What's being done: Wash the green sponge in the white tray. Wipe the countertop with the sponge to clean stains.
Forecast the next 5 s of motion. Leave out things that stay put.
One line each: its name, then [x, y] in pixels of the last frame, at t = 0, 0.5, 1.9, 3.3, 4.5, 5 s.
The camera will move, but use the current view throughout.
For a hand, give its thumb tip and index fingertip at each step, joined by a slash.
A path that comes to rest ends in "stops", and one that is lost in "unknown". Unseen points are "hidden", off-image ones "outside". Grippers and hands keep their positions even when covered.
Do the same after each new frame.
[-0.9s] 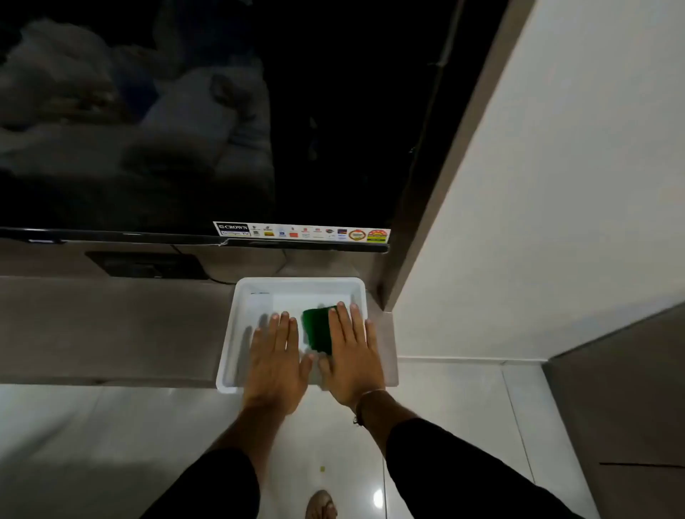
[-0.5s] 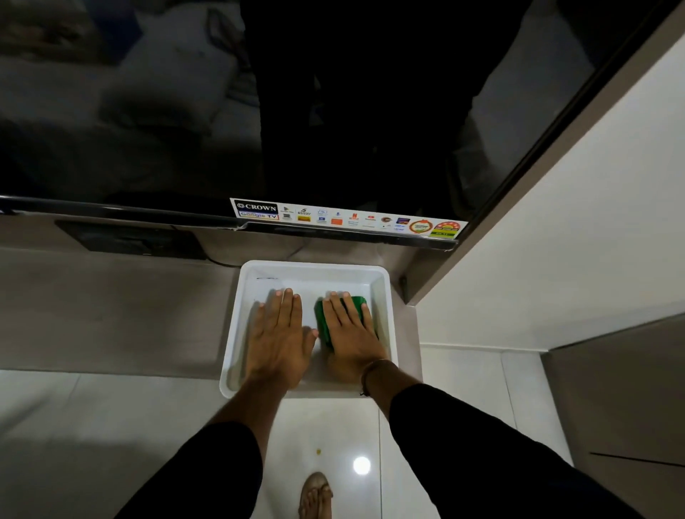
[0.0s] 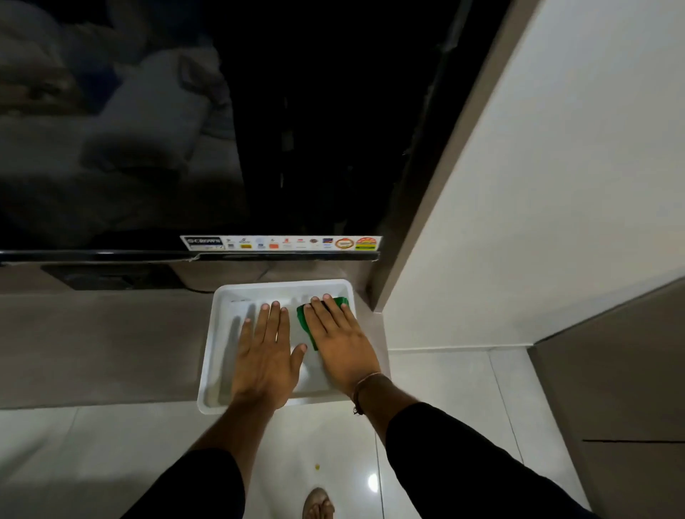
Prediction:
green sponge: [320, 320] [626, 395] outside outside outside outside
left hand: [308, 339]/[286, 308] [612, 416]/[553, 344] outside outside outside outside
right hand: [325, 341]/[316, 303] [627, 418]/[628, 364] outside outside outside outside

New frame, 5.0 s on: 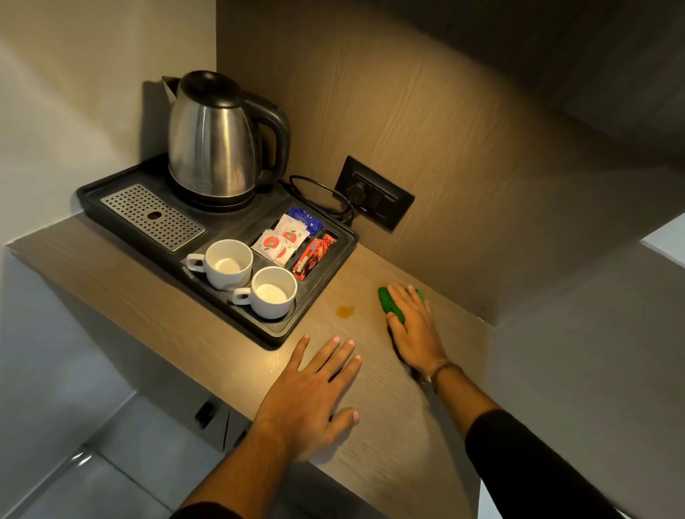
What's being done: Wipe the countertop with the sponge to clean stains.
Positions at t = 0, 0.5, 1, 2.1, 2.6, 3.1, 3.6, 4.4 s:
green sponge: [397, 304] [396, 325] [378, 310] [396, 324] [446, 335] [411, 375] [402, 400] outside
left hand: [360, 407]/[360, 353] [361, 407]/[360, 352] [360, 407]/[360, 352] [358, 407]/[358, 353] [369, 415]/[373, 360] [357, 407]/[357, 353] [356, 408]/[356, 355] outside
right hand: [392, 321]/[391, 294] [397, 341]/[388, 310] [379, 314]/[365, 289] [391, 339]/[386, 308] [428, 350]/[433, 321] [393, 382]/[403, 346] [384, 423]/[398, 377] outside

